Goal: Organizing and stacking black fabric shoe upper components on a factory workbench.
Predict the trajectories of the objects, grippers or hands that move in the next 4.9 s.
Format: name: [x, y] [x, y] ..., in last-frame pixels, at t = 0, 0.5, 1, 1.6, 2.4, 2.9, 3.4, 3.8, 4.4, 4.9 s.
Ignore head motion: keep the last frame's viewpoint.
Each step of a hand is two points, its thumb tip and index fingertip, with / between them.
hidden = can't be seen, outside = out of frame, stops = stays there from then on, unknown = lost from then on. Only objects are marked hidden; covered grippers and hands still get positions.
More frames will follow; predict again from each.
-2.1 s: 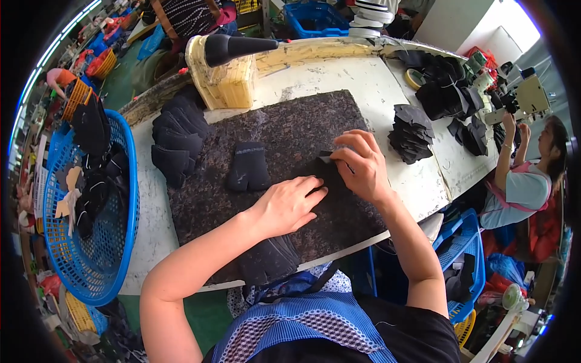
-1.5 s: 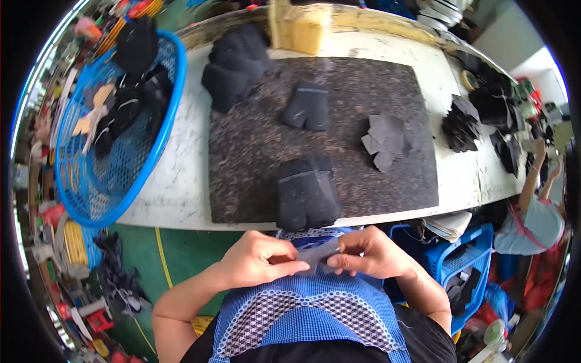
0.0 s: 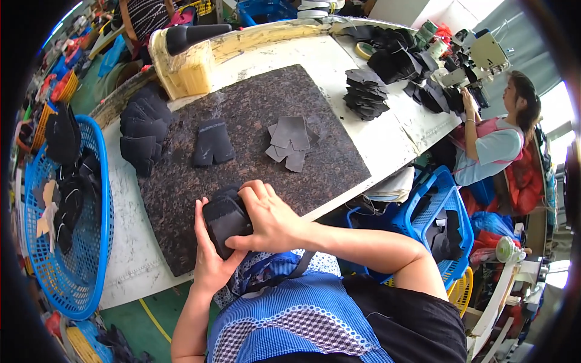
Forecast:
thick stack of layered black fabric pieces: [227, 221] [295, 186] [420, 124] [412, 118] stops
grey notched fabric piece: [227, 227] [294, 189] hidden hidden hidden hidden hidden hidden hidden hidden
black notched shoe upper piece: [212, 142] [212, 142] [212, 142] [207, 137] [222, 191] [222, 191] [222, 191] [222, 191] [222, 191] hidden
grey notched fabric piece: hidden hidden hidden hidden [288, 136] [288, 203] [238, 209] [239, 205] [237, 207] hidden
black notched shoe upper piece: hidden hidden hidden hidden [209, 144] [209, 144] [209, 144] [209, 144] [208, 143] [225, 200]
left hand: [249, 248]/[198, 201] [265, 267]/[209, 196] [217, 164]/[211, 146] [194, 128]/[191, 129] [285, 162]/[273, 112] [291, 222]/[277, 192] [234, 221]/[232, 231] [237, 223]/[227, 225] [215, 200]/[200, 181] [211, 166]/[209, 161]
right hand: [234, 242]/[245, 196] [288, 214]/[303, 152] [426, 112]/[425, 115] [218, 186]/[212, 161] [291, 126]/[287, 116] [302, 189]/[301, 172] [254, 200]/[263, 203] [256, 206]/[267, 202] [225, 151]/[226, 143] [266, 218]/[255, 212]

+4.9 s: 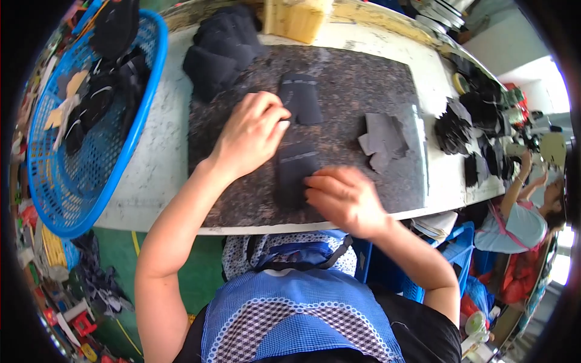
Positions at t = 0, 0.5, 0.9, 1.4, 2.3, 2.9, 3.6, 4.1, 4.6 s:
grey notched fabric piece: [385, 138] [375, 132] [450, 141] [305, 204] [306, 185] [306, 185] hidden hidden hidden
black notched shoe upper piece: [301, 98] [301, 98] [301, 98] [301, 98] [291, 97] [325, 118] [305, 184] stops
grey notched fabric piece: hidden hidden hidden hidden hidden hidden [371, 140] [310, 239] [302, 180]
small pile of grey fabric pieces: [384, 141] [384, 141] [384, 141] [384, 141] [384, 141] [382, 132] [380, 126] [392, 124] [392, 124]
left hand: [283, 123]/[282, 117] [354, 186]/[355, 154] [359, 184]/[355, 148] [294, 207]/[280, 215] [294, 182]/[300, 172] [288, 124]/[287, 113] [352, 142]/[351, 141] [292, 249]/[287, 247] [291, 190]/[278, 192]
right hand: [322, 204]/[314, 194] [382, 125]/[380, 109] [458, 136]/[458, 131] [320, 200]/[323, 209] [305, 120]/[308, 107] [348, 154]/[351, 151] [390, 113]/[392, 111] [323, 239]/[333, 243] [315, 180]/[327, 183]

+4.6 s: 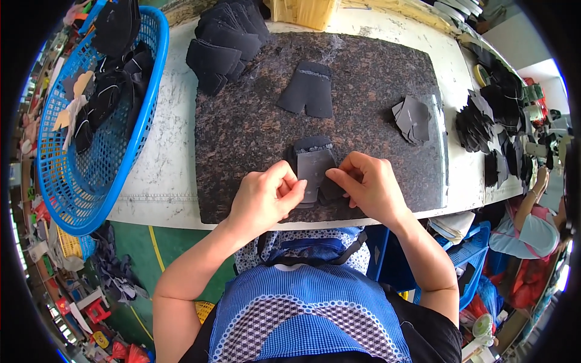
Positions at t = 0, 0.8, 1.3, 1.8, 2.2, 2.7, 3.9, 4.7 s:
black notched shoe upper piece: [307, 90] [314, 136] [328, 186] [328, 186] [328, 186] hidden hidden hidden
grey notched fabric piece: hidden [417, 118] [417, 119] [450, 145] [335, 253] [311, 177] [399, 154] [329, 201]
thin stack of layered black fabric pieces: hidden hidden [320, 183] [320, 183] [320, 183] [320, 183] [398, 149] [324, 191]
left hand: [305, 186]/[292, 187] [244, 160]/[237, 143] [385, 136]/[393, 120] [373, 129]/[386, 118] [323, 253]/[307, 252] [304, 177]/[290, 186] [311, 214]/[305, 151] [268, 217]/[269, 147]
right hand: [330, 176]/[343, 179] [347, 151]/[345, 146] [416, 116]/[424, 101] [450, 149]/[455, 145] [344, 245]/[344, 241] [330, 180]/[340, 189] [382, 169]/[403, 140] [319, 203]/[338, 163]

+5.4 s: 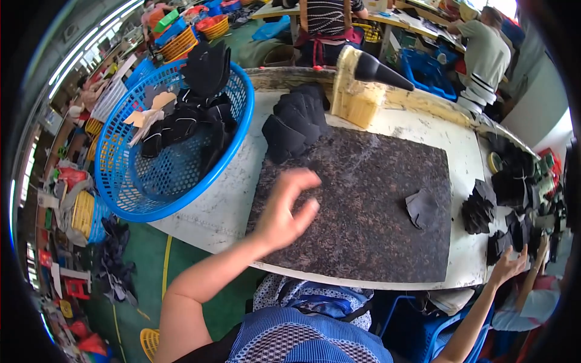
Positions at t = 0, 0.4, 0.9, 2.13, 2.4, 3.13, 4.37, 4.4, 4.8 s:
large fanned pile of black shoe uppers: [295, 123] [306, 119] [301, 123] [339, 151] [330, 165] stops
small pile of grey fabric pieces: [421, 208] [421, 208] [421, 208] [421, 208] [421, 208] [418, 203] [435, 175] [435, 175] hidden
tall ragged pile of grey fabric pieces: [478, 207] [478, 207] [478, 207] [478, 207] [478, 207] [478, 207] [486, 205] [481, 204] [433, 197]
left hand: [314, 205]/[315, 183] [304, 137]/[276, 111] [305, 134]/[281, 105] [338, 192]/[317, 139] [312, 188]/[294, 152] [324, 237]/[327, 209] [400, 197]/[408, 184] [396, 210]/[406, 197] [345, 249]/[354, 241]
right hand: [512, 247]/[526, 246] [339, 130]/[354, 117] [312, 93]/[330, 111] [346, 109]/[347, 120] [346, 208]/[346, 196] [398, 229]/[397, 223] [467, 221]/[498, 201] [465, 223]/[498, 202] [427, 220]/[451, 186]

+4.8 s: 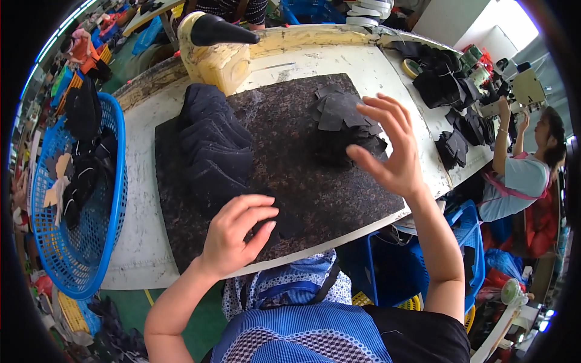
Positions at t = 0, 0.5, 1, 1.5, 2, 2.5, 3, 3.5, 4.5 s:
grey notched fabric piece: [341, 109] [361, 103] [293, 287] [276, 221] [276, 218] [262, 229] [274, 233] [269, 227] [266, 230]
black notched shoe upper piece: hidden hidden [217, 185] [217, 185] [217, 185] [217, 185] [217, 185] [217, 185] [226, 164]
left hand: [270, 226]/[274, 214] [348, 164]/[348, 126] [286, 285]/[292, 280] [275, 228]/[260, 240] [289, 278]/[278, 232] [265, 242]/[243, 196] [269, 246]/[253, 231] [259, 228]/[248, 231] [225, 203]/[217, 197]
right hand: [348, 155]/[360, 107] [379, 95]/[375, 100] [305, 288]/[310, 287] [295, 218]/[304, 222] [299, 224]/[308, 214] [282, 216]/[271, 196] [300, 245]/[297, 238] [294, 252]/[284, 234] [242, 165]/[254, 161]

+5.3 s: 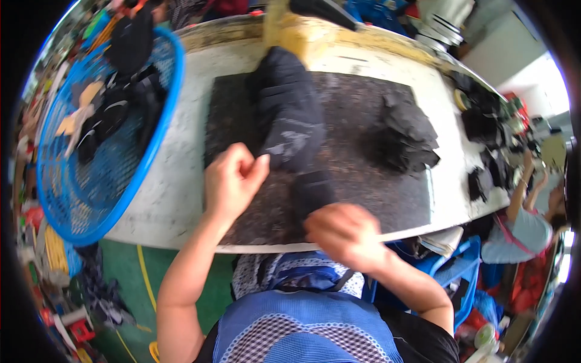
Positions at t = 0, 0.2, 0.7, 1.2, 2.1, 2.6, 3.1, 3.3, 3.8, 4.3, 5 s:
black notched shoe upper piece: [314, 194] [303, 184] [303, 184] [303, 184] [303, 184] [303, 184] [303, 184] hidden hidden hidden hidden
grey notched fabric piece: hidden [409, 118] [416, 123] [419, 119] [310, 209] [308, 196] [309, 212] [309, 212] [309, 212] hidden hidden
black shoe upper piece with white smudges: [289, 142] [289, 142] [289, 142] [289, 142] [289, 142] [289, 142] [276, 147] [282, 123] [287, 116] [307, 196] hidden
left hand: [263, 159]/[245, 170] [274, 177]/[261, 179] [387, 172]/[401, 141] [404, 188]/[413, 150] [295, 210]/[287, 219] [318, 250]/[325, 209] [262, 173]/[248, 154] [277, 157]/[266, 155] [269, 137]/[277, 151] [268, 141]/[254, 162] [395, 180]/[409, 145]
right hand: [320, 238]/[317, 228] [386, 179]/[393, 168] [428, 120]/[423, 123] [438, 109]/[432, 112] [330, 213]/[337, 220] [328, 217]/[343, 215] [301, 138]/[295, 125] [286, 168]/[288, 156] [289, 146]/[286, 139] [309, 238]/[304, 222] [424, 121]/[425, 120]

